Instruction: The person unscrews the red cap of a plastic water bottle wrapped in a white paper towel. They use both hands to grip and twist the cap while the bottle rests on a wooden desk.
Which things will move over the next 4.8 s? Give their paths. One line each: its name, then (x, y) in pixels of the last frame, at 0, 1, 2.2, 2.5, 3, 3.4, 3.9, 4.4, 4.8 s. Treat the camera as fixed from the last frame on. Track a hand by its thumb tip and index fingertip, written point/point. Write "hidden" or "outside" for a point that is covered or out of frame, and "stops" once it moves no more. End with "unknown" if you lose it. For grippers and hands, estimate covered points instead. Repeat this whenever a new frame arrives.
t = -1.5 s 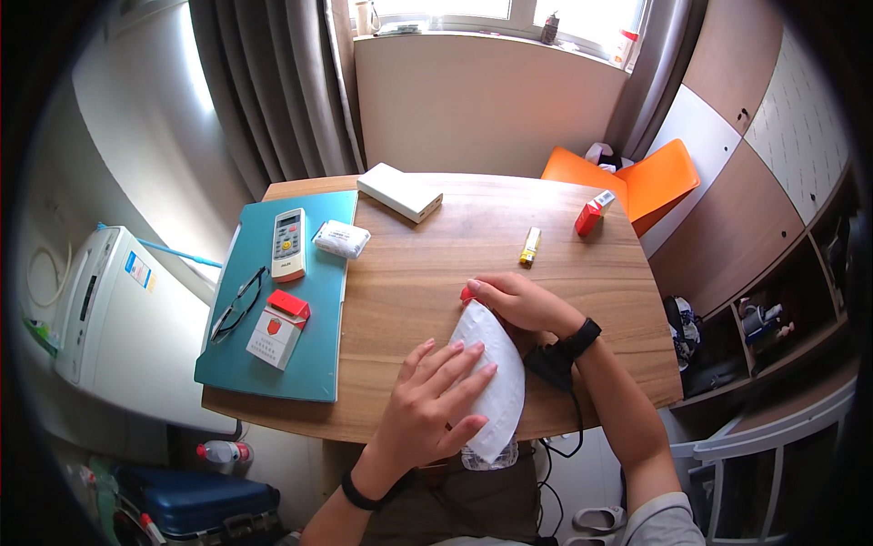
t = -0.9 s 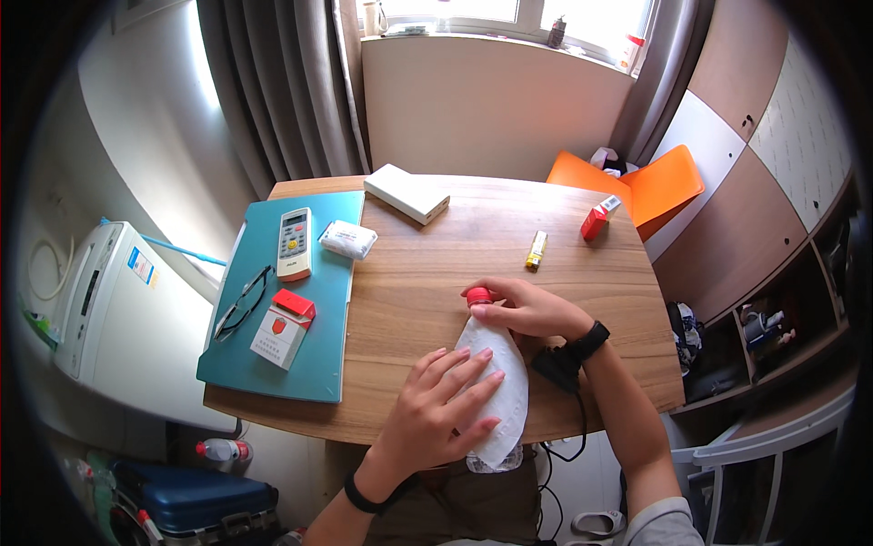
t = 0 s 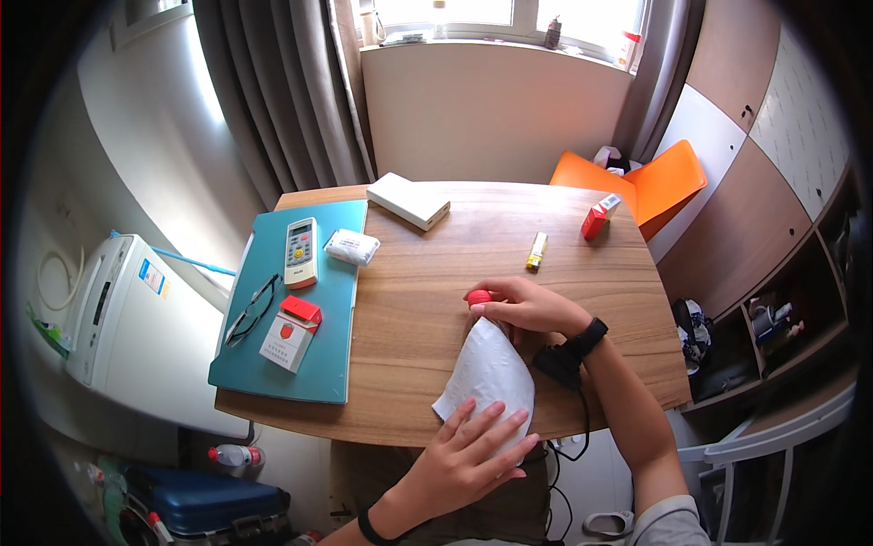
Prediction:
white paper towel: (488, 384) (496, 378) (494, 364) (496, 389) (496, 373) (499, 368) (496, 389) stops
left hand: (523, 478)/(535, 437) (520, 426)/(538, 390) (505, 408)/(526, 377) (514, 441)/(538, 409) (512, 422)/(530, 389) (507, 404)/(521, 370) (518, 447)/(536, 398) (507, 422)/(525, 387) (510, 429)/(529, 392)
right hand: (474, 305)/(473, 308) (478, 293)/(473, 305) (479, 289)/(474, 298) stops

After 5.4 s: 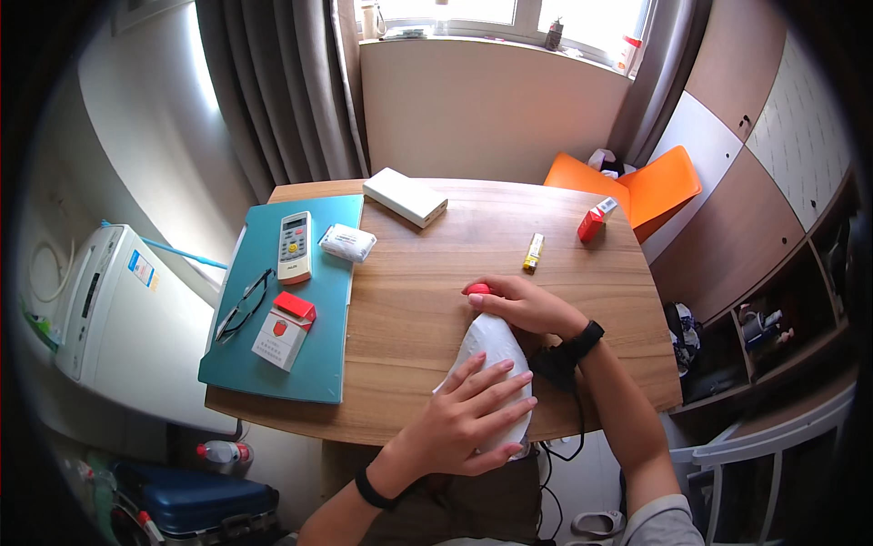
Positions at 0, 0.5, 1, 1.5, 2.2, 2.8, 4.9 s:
left hand: (515, 440)/(533, 402) (506, 425)/(524, 396) (502, 416)/(520, 394) (516, 433)/(528, 392) (520, 441)/(531, 392) (521, 436)/(529, 385) (516, 425)/(517, 376)

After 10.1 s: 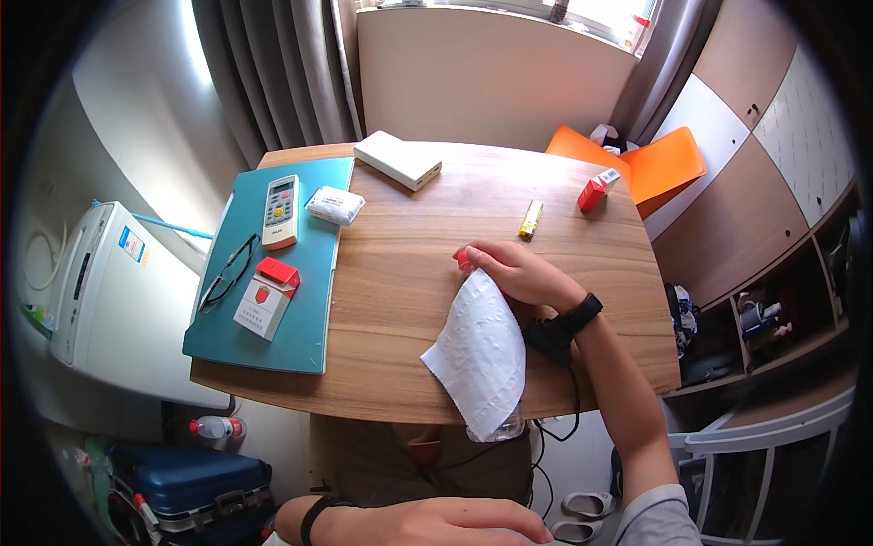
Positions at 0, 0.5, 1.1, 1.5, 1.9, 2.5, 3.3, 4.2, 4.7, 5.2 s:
white paper towel: (480, 354) (480, 354) (480, 354) (480, 354) (480, 354) (487, 380) (484, 360) (485, 378) (487, 364) (487, 362)
left hand: outside outside outside outside (472, 440)/(479, 433) (498, 425)/(509, 372) (498, 399)/(504, 349) (489, 403)/(505, 369) (488, 389)/(503, 354) (488, 385)/(500, 350)

